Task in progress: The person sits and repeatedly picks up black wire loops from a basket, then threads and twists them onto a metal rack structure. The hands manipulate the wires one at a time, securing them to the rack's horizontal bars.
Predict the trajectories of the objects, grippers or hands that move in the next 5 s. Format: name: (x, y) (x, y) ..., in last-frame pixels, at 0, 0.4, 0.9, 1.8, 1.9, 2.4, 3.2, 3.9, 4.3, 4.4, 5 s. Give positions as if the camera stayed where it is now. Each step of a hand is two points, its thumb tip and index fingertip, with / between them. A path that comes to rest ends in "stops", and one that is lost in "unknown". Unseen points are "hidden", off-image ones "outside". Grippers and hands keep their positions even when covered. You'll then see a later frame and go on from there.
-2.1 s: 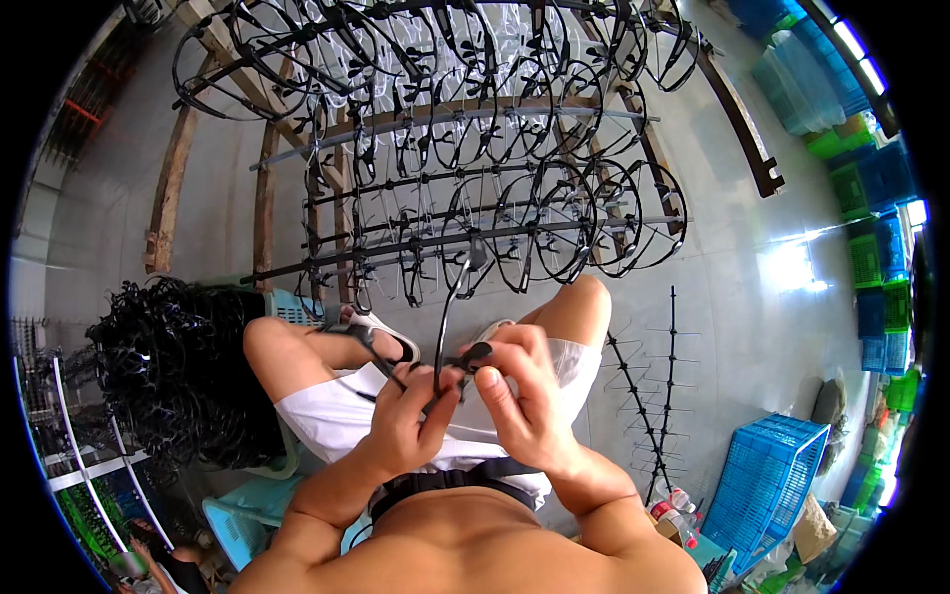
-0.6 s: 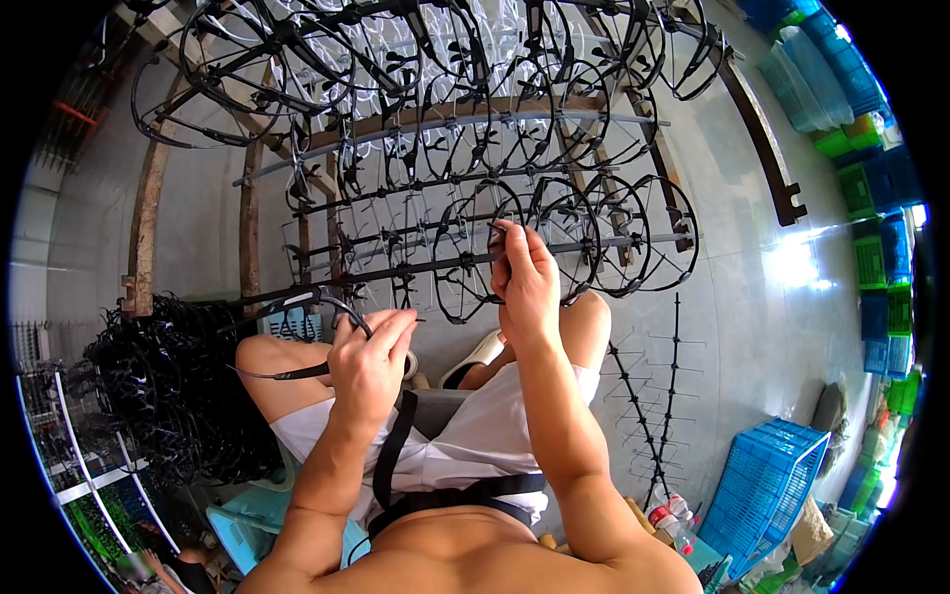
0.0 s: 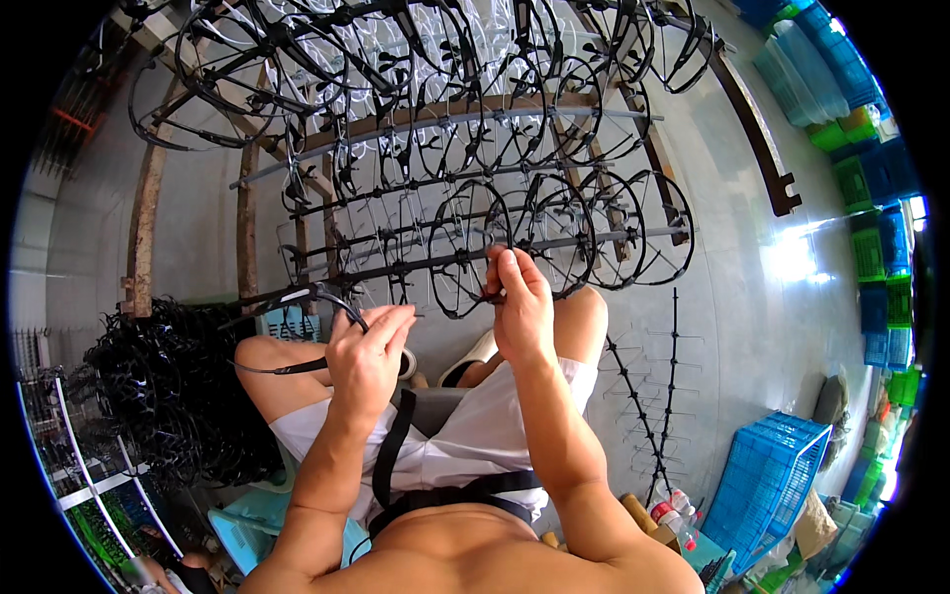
black eyeglass frame: (309, 315) (308, 313) (298, 312) (435, 417) (513, 374) (425, 248) (424, 252) hidden hidden hidden hidden
left hand: (408, 321)/(408, 309) (409, 319)/(407, 309) (398, 320)/(398, 302) (401, 415)/(404, 389) (349, 355)/(334, 320) (348, 343)/(345, 330) (344, 330)/(340, 316) (357, 327)/(351, 315) (233, 371)/(209, 359) (233, 371)/(216, 358) (240, 396)/(228, 389)
right hand: (508, 253)/(489, 249) (486, 297)/(492, 267) (499, 308)/(527, 265) (482, 397)/(447, 406) (526, 353)/(482, 336) (455, 251)/(438, 233) (439, 285)/(429, 260) (427, 304)/(435, 266) (424, 336)/(430, 296) (371, 370)/(359, 338) (223, 367)/(227, 373)

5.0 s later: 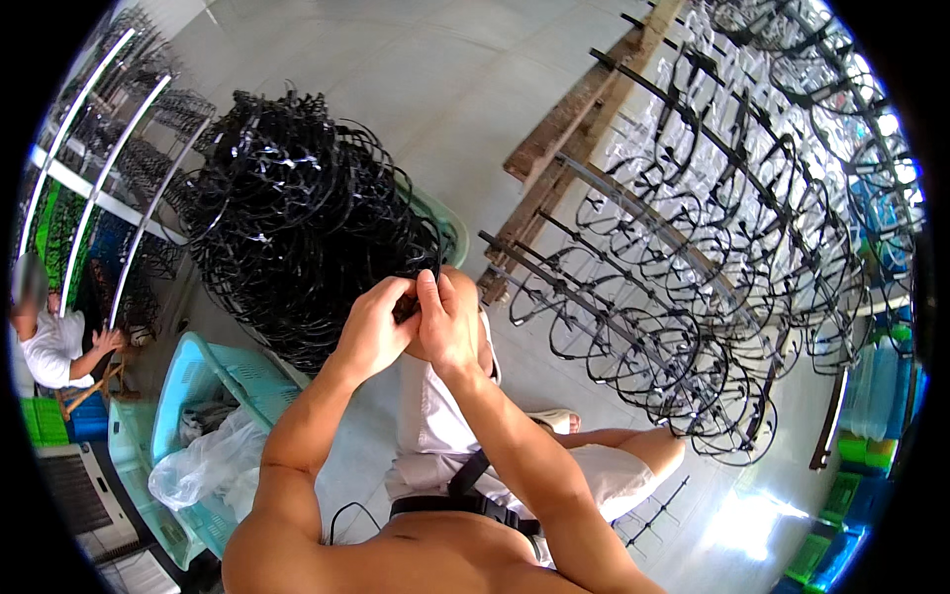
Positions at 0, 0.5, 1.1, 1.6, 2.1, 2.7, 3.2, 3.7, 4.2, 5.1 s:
black eyeglass frame: (420, 282) (444, 352) (662, 343) (628, 314) (630, 319) (624, 325) stops
black eyeglass frame: (413, 290) (433, 344) (461, 326) (480, 330) (494, 301) (476, 316) (650, 311) (605, 286) (596, 290) (596, 293)
black eyeglass frame: (408, 294) (429, 347) (455, 330) (468, 333) (479, 309) (466, 325) (445, 319) (486, 349) (482, 346) (486, 341)
left hand: (426, 312)/(417, 295) (445, 351)/(466, 324) (526, 352)/(538, 322) (548, 331)/(550, 318) (561, 314)/(560, 304) (547, 320)/(546, 307) (528, 347)/(530, 311) (547, 335)/(555, 318) (542, 340)/(548, 328) (548, 334)/(553, 323)
right hand: (433, 274)/(414, 276) (453, 344)/(439, 348) (673, 359)/(671, 334) (645, 332)/(637, 311) (598, 355)/(617, 328) (591, 369)/(638, 349) (653, 376)/(654, 352) (608, 304)/(606, 280) (593, 311)/(592, 293) (592, 324)/(588, 297)

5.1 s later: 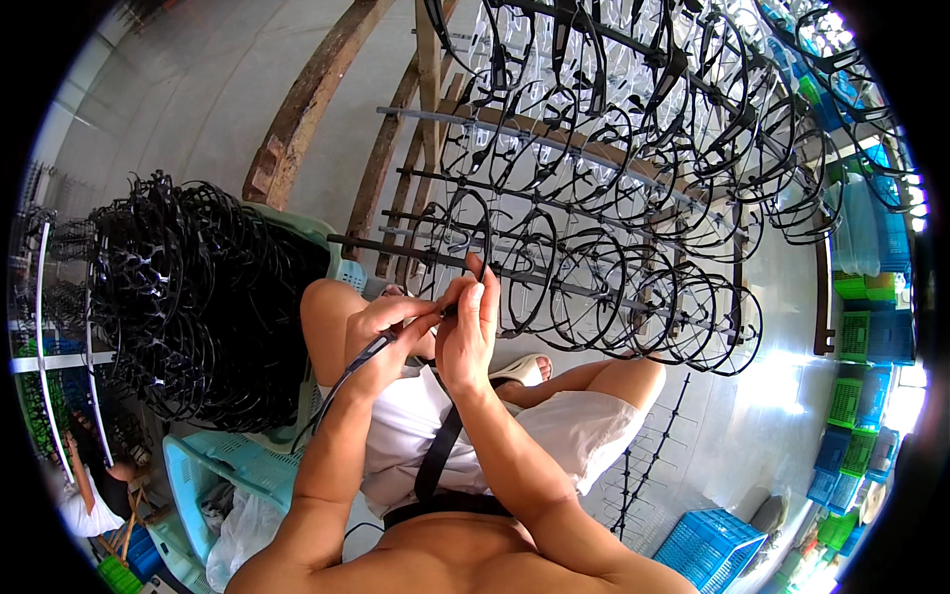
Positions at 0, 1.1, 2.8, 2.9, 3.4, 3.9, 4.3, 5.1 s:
black eyeglass frame: (368, 353) (331, 298) hidden hidden hidden (389, 273) hidden hidden
gray metal rod with wire prongs: hidden hidden (774, 360) (774, 360) (774, 360) (560, 288) (551, 289) (550, 303)
left hand: (433, 318)/(433, 304) (355, 260)/(354, 230) unknown
right hand: (477, 288)/(468, 256) (669, 430)/(661, 412) unknown

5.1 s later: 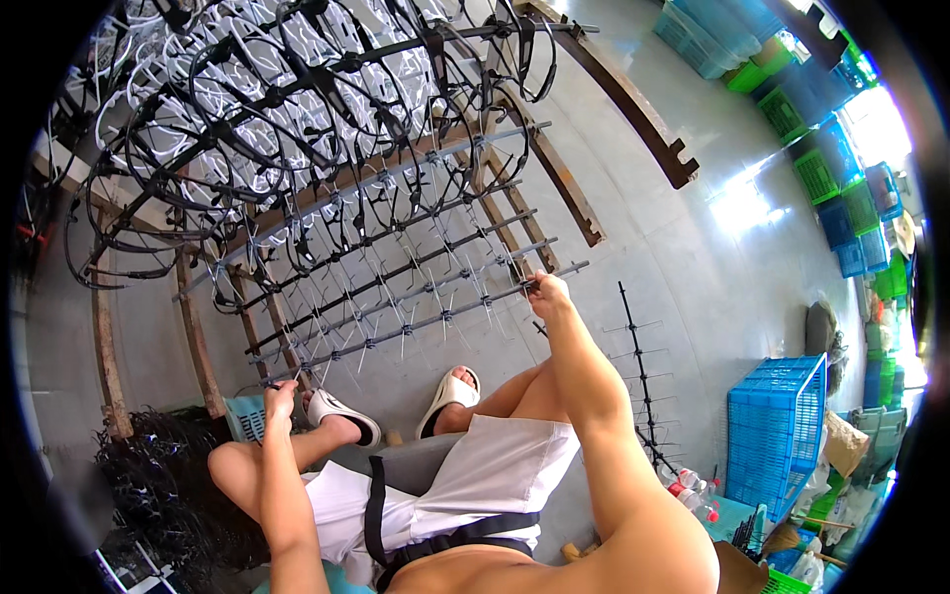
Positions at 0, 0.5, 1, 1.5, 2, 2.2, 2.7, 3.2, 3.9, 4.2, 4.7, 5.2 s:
black eyeglass frame: hidden (263, 408) (241, 481) (229, 458) (224, 477) (213, 513) (203, 561) (323, 494) (533, 244) (542, 267) (530, 251) (530, 251)
gray metal rod with wire prongs: (423, 324) (430, 328) (405, 326) (389, 309) (395, 303) (402, 307) stops
left hand: (293, 383)/(293, 387) (299, 390)/(303, 395) (276, 434)/(281, 424) (251, 414)/(260, 410) (244, 434)/(242, 424) (221, 469)/(223, 454) (281, 555)/(260, 486) (345, 519)/(366, 493) (393, 382)/(386, 372) stops
right hand: (535, 267)/(530, 271) (599, 266)/(588, 272) (658, 263)/(646, 263) (594, 229)/(585, 225) (570, 222)/(560, 233) (614, 239)/(612, 241) (322, 476)/(302, 492) (420, 461)/(398, 460) (539, 205)/(529, 225) (554, 223)/(542, 246) (537, 228)/(529, 244) (535, 231)/(529, 247)

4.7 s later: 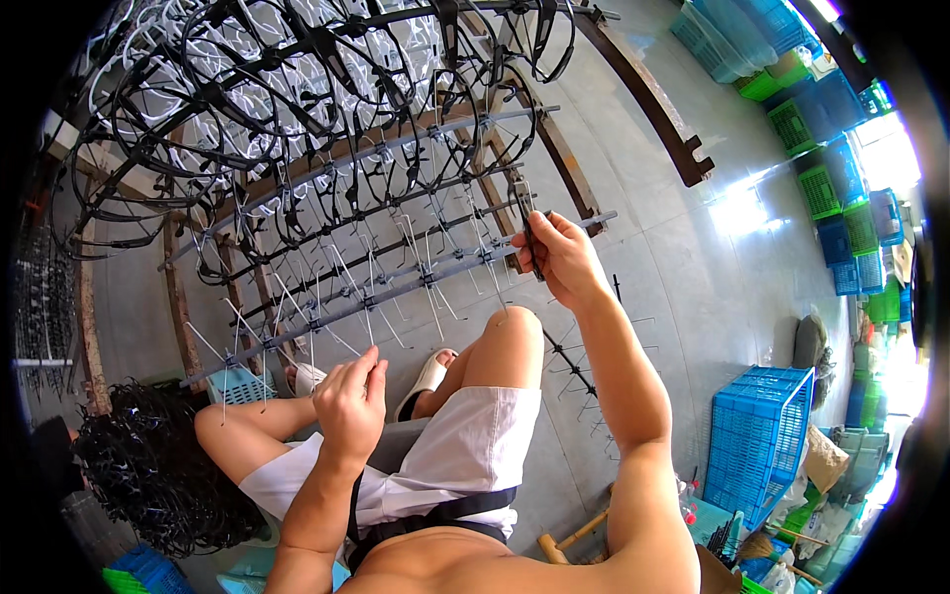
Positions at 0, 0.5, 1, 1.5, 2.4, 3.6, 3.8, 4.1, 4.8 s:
left hand: (380, 366)/(374, 354) (378, 364)/(373, 353) (376, 360)/(372, 349) (367, 354)/(361, 344) (364, 343)/(359, 336) (370, 340)/(363, 331) (374, 341)/(365, 333) (397, 349)/(388, 338) (206, 443)/(189, 435)
right hand: (537, 212)/(527, 227) (534, 215)/(527, 231) (532, 212)/(525, 228) (539, 223)/(531, 243) (529, 227)/(530, 246) (575, 256)/(565, 236) (545, 293)/(557, 247) (567, 296)/(576, 244) (573, 275)/(596, 242)

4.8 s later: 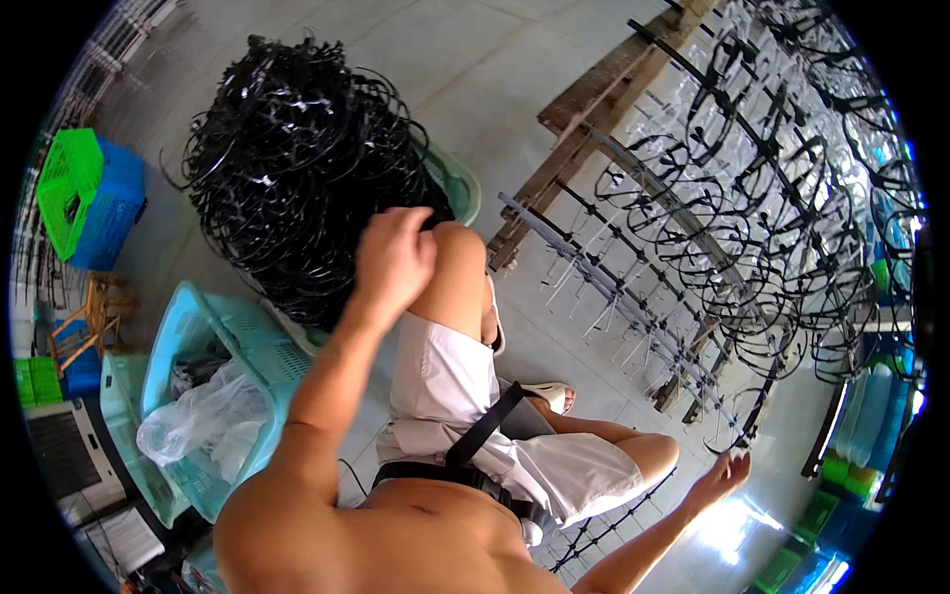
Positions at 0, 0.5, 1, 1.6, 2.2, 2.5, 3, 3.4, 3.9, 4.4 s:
black eyeglass frame: hidden (404, 253) (630, 373) (627, 457) (737, 395) (735, 403) (738, 404) (740, 408) (741, 410) (738, 418)
bunch of black eyeglass frames: hidden hidden hidden hidden (329, 234) (305, 273) (554, 395) (567, 368) (575, 368) (586, 354)
left hand: (435, 246)/(434, 220) (392, 249)/(402, 243) (479, 316)/(480, 292) (480, 336)/(479, 302) (318, 258)/(310, 250) (304, 268)/(320, 240) (581, 425)/(591, 397) (621, 365)/(634, 357) (624, 359)/(637, 357) (638, 343)/(640, 336)
right hand: (729, 452)/(748, 449) (522, 354)/(532, 319) (628, 407)/(623, 377) (615, 485)/(605, 447) (743, 376)/(735, 377) (739, 387)/(732, 386) (740, 394)/(737, 392) (739, 398)/(738, 396) stops

